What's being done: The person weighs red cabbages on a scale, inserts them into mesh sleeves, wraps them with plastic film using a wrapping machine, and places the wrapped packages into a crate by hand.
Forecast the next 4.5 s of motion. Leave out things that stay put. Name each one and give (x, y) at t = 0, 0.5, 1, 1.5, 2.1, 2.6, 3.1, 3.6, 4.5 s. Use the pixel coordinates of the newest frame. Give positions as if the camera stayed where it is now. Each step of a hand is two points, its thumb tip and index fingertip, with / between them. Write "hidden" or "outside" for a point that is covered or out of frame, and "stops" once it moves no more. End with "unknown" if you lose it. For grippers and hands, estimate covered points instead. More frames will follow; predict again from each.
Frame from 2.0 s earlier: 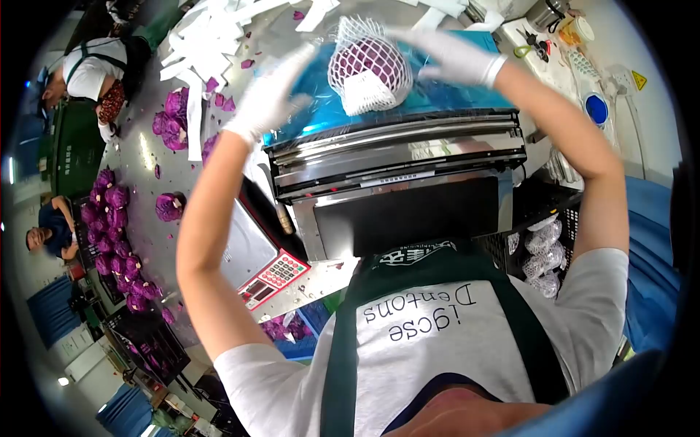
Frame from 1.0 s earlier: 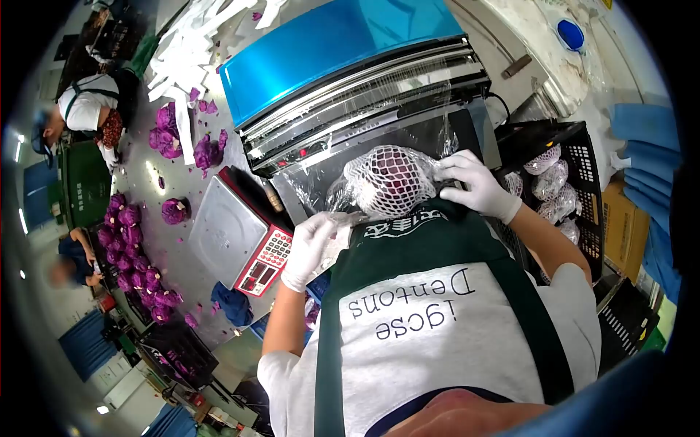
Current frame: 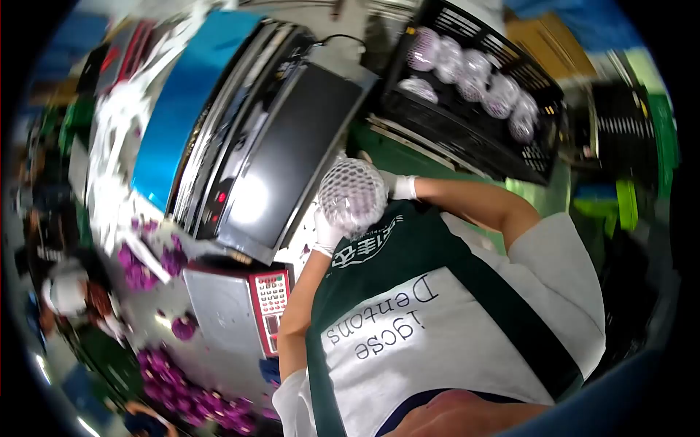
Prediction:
red cabbage in white mesh sleeve: (352, 194) (429, 177) (469, 97) (449, 60) hidden hidden hidden hidden hidden
red cabbage: hidden hidden hidden hidden (135, 303) (137, 285) (180, 337) (218, 335) (218, 335)
white foam mesh sleeve: (145, 257) (145, 257) (145, 257) (145, 257) (145, 257) (149, 258) (147, 297) (197, 335) (252, 317)
left hand: (349, 208)/(347, 193) (408, 125)/(432, 125) (475, 105)/(468, 92) (385, 138)/(367, 127) (154, 314)/(157, 315) (139, 277)/(138, 293) (194, 339)/(168, 344) (221, 341)/(204, 337) (245, 329)/(233, 319)
right hand: (351, 186)/(342, 187) (423, 152)/(405, 146) (481, 84)/(465, 85) (441, 60)/(436, 55) (166, 289)/(157, 289) (136, 255)/(141, 249) (122, 295)/(132, 291) (201, 330)/(193, 324) (236, 322)/(233, 319)

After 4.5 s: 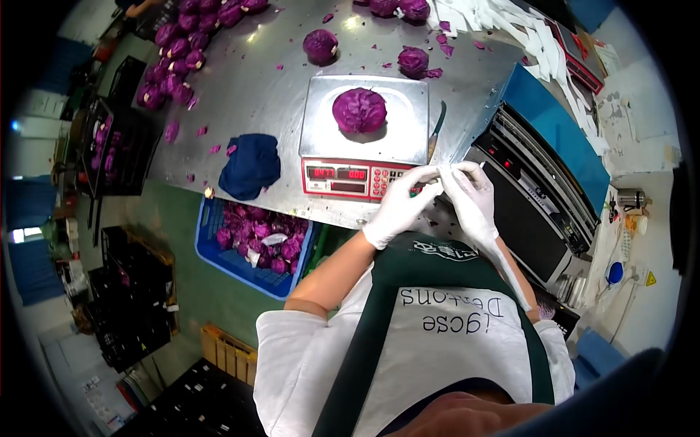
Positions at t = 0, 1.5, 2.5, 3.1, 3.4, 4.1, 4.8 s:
red cabbage: (384, 5) (306, 85) (347, 113) (344, 113) (331, 134) (310, 153) (333, 176)
white foam mesh sleeve: (470, 213) (435, 164) (475, 234) (410, 172) (450, 49) (424, 81) (424, 81)
knife with wooden handle: (436, 130) (436, 130) (436, 130) (436, 130) (436, 130) (465, 123) (378, 150)
left hand: (439, 187)/(441, 169) (309, 74)/(301, 64) (425, 169)/(428, 166) (363, 127)/(324, 103) (333, 151)/(313, 128) (285, 161)/(302, 142) (310, 182)/(324, 156)
right hand: (446, 177)/(448, 173) (394, 112)/(392, 114) (435, 157)/(435, 151) (451, 94)/(451, 91) (463, 75)/(478, 78) (461, 121)/(460, 118) (357, 192)/(362, 158)

